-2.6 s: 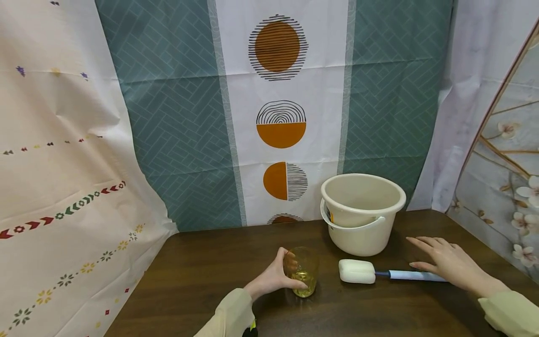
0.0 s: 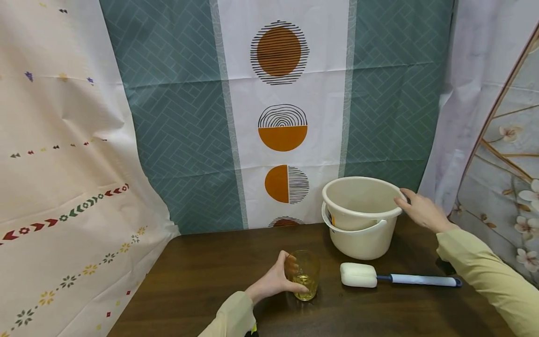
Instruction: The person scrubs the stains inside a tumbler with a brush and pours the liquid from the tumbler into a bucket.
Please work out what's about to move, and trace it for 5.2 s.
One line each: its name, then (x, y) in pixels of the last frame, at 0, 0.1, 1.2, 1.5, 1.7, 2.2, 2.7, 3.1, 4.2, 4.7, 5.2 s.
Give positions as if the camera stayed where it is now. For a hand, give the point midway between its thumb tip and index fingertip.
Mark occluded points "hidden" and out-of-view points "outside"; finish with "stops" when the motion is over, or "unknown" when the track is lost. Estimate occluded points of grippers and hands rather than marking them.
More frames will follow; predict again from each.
yellow transparent glass tumbler: (304, 275) (304, 276) (303, 262) (299, 247) (298, 237) (296, 215) (297, 191) (303, 185) (325, 177) (334, 172) (329, 172)
left hand: (298, 274) (298, 274) (300, 259) (297, 245) (295, 233) (294, 210) (295, 189) (302, 182) (332, 170) (346, 170) (335, 167)

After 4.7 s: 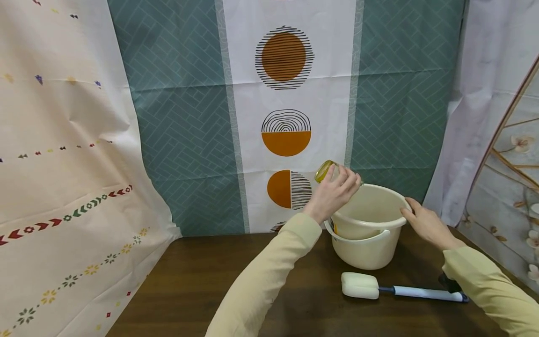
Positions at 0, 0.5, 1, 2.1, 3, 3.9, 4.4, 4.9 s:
yellow transparent glass tumbler: (337, 179) (332, 178) (322, 184) (308, 196) (299, 242) (307, 283) (306, 290) (305, 289)
left hand: (349, 177) (337, 173) (322, 185) (302, 192) (295, 237) (302, 279) (300, 287) (299, 287)

